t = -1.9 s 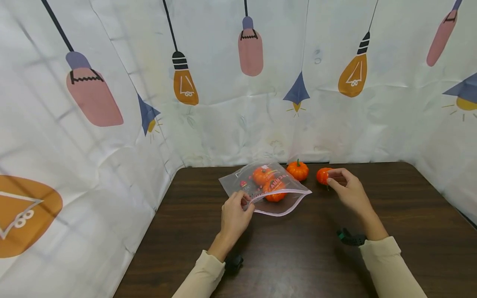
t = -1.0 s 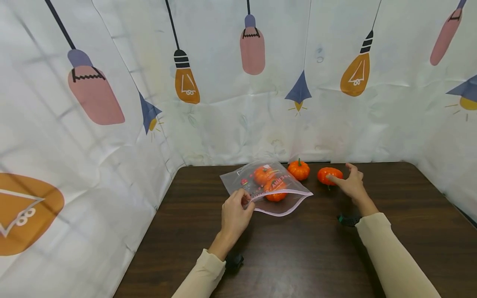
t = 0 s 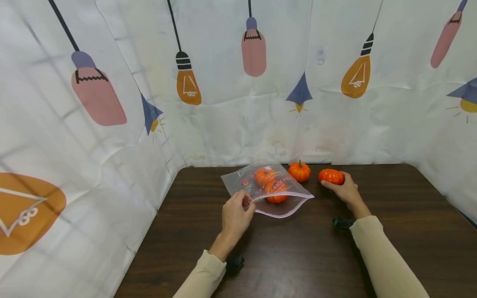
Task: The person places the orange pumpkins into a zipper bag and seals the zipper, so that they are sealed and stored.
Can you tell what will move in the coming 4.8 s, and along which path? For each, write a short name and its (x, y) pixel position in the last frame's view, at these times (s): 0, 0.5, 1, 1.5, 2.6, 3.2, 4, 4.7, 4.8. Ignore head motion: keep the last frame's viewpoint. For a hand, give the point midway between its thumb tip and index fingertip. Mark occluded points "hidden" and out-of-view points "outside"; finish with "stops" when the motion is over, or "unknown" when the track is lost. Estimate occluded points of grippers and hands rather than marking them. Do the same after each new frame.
small orange pumpkin: (332, 177) (334, 179) (335, 182) (336, 185) (330, 175) (321, 178) (306, 195) (285, 214) (282, 212)
right hand: (328, 177) (330, 178) (331, 180) (332, 184) (326, 175) (316, 179) (301, 196) (279, 212) (276, 210)

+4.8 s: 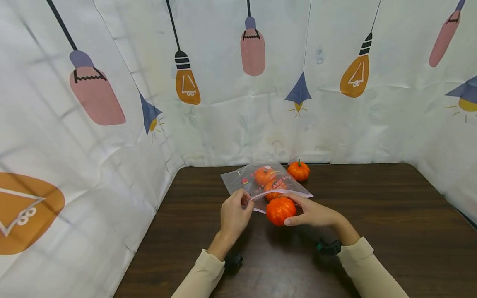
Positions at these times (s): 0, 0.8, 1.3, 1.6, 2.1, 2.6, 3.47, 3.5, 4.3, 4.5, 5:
small orange pumpkin: (281, 211) (273, 202) (273, 198) (272, 195) (269, 191) (266, 188) (259, 186) stops
small orange pumpkin: (276, 190) (276, 190) (277, 184) (278, 180) stops
left hand: (243, 202) (247, 203) (250, 205) stops
right hand: (275, 209) (266, 202) (267, 204) (267, 205) (265, 206) (264, 196) (262, 200) (263, 200) (297, 198) (308, 192) (317, 190)

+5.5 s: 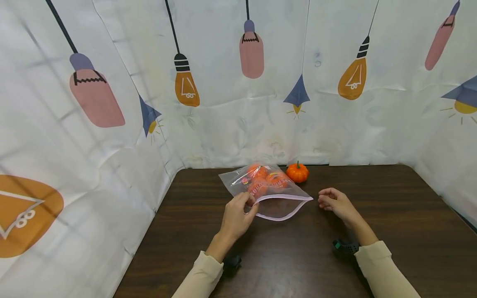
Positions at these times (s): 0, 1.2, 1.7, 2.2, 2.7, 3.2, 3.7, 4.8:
small orange pumpkin: (297, 173) (297, 173) (297, 172) (297, 172) (298, 172) (302, 173) (311, 176) (326, 185)
right hand: (314, 196) (301, 175) (295, 173) (293, 173) (293, 173) (298, 173) (308, 176) (323, 185)

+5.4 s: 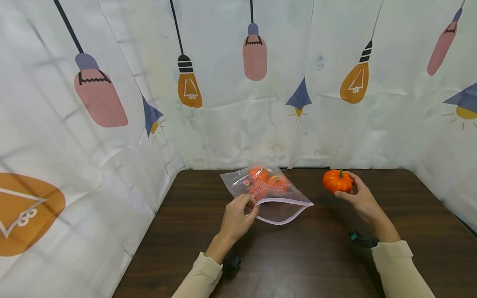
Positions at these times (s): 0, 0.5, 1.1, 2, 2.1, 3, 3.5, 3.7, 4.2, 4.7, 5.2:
small orange pumpkin: (338, 182) (333, 180) (320, 187) (296, 204) (294, 207) (286, 227) (283, 218) (280, 214) (275, 211) (271, 210) (270, 208)
right hand: (335, 182) (330, 182) (319, 188) (293, 206) (291, 208) (283, 227) (280, 218) (276, 213) (269, 212) (265, 212) (265, 212)

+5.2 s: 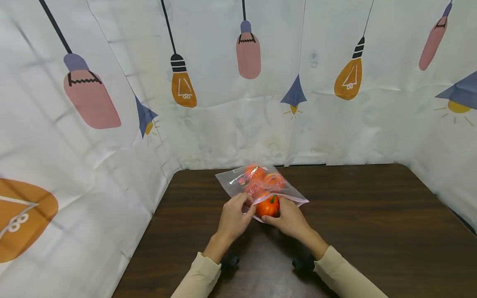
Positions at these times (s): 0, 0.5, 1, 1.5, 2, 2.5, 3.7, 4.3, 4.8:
small orange pumpkin: (267, 206) (264, 202) (261, 197) (261, 196) (264, 194) (267, 194) (280, 198) (282, 194) (286, 195)
left hand: (246, 207) (246, 207) (247, 207) (246, 206) (248, 207) (248, 208) (259, 217) (263, 227) (274, 236)
right hand: (261, 211) (260, 210) (255, 205) (254, 204) (262, 204) (264, 203) (281, 218) (279, 214) (289, 216)

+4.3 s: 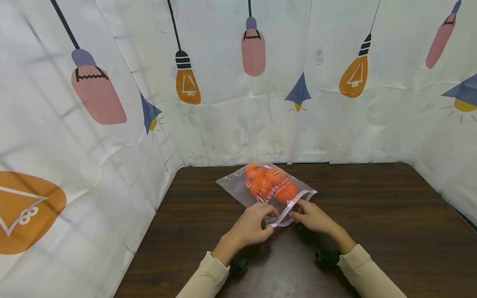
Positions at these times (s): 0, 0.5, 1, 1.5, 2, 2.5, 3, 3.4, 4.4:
small orange pumpkin: (285, 192) (290, 192) (292, 189) stops
left hand: (267, 224) (277, 233) (285, 234) (274, 228) (277, 228) (279, 230) (279, 230) (282, 230) (282, 235)
right hand: (282, 211) (292, 213) (307, 207) (303, 223) (290, 225) (289, 226) (292, 225) (292, 224) (303, 214)

